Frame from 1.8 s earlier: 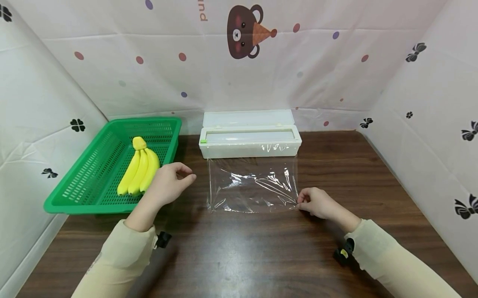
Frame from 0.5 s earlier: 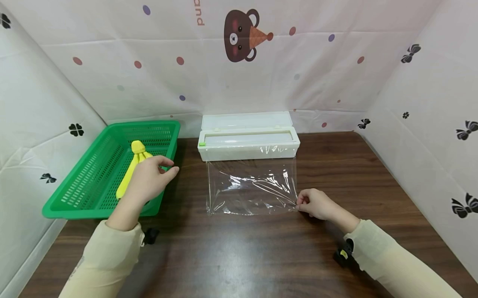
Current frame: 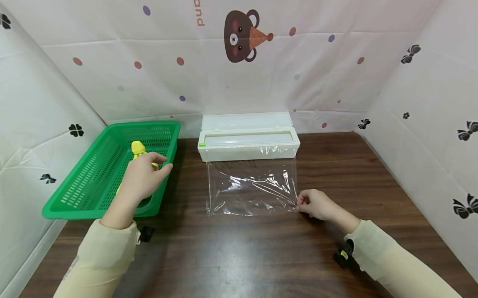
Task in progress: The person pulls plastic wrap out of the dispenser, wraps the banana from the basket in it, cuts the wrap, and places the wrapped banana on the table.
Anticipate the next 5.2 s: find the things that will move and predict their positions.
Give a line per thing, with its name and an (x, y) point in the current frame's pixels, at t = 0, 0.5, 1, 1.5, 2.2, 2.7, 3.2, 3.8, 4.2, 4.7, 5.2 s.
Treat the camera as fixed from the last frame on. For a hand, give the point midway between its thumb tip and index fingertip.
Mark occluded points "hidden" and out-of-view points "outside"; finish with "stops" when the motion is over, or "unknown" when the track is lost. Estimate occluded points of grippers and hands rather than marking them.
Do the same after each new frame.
left hand: (168, 164) (161, 161) (152, 152) (150, 152) (146, 148) (144, 145) (141, 143) stops

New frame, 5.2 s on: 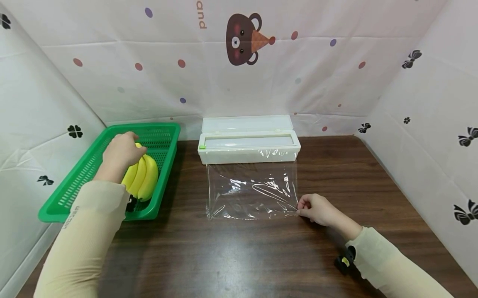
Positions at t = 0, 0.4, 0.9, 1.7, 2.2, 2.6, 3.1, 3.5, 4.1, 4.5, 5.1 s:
left hand: (139, 143) (137, 143) (139, 145) (139, 147) (135, 149) (137, 151) (136, 153) (134, 153) (130, 154) (129, 153) (127, 149)

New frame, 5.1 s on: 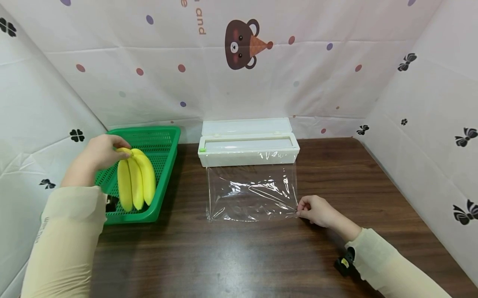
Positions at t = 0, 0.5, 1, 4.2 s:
bunch of yellow bananas: (136, 178) (136, 174) (136, 171) (150, 157)
left hand: (128, 151) (128, 147) (129, 142) (142, 123)

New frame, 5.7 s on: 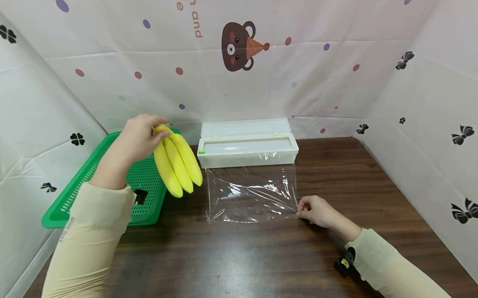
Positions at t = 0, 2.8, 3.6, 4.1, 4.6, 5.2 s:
bunch of yellow bananas: (177, 161) (212, 172) (221, 173) (227, 175) (233, 177) (242, 179)
left hand: (168, 129) (198, 150) (207, 154) (212, 157) (217, 159) (226, 162)

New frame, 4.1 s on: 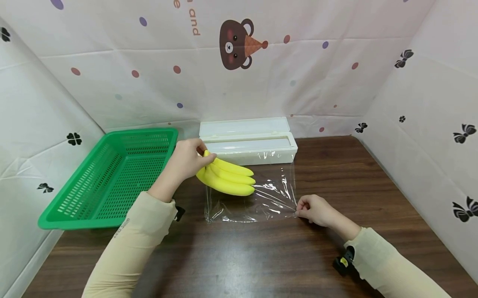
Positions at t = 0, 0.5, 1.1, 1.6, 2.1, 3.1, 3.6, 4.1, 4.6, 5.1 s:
bunch of yellow bananas: (226, 175) (231, 176) (241, 179) (244, 178) (247, 179) stops
left hand: (210, 157) (215, 159) (224, 161) (227, 162) (229, 163) (230, 167) (228, 168) stops

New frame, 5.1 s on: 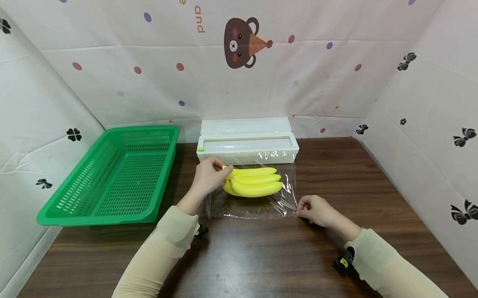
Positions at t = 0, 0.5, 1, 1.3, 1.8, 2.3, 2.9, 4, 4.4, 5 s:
left hand: (229, 169) (228, 171) (226, 171) (224, 173) (221, 186) (220, 202) (218, 217) (211, 217) (211, 215) (210, 209)

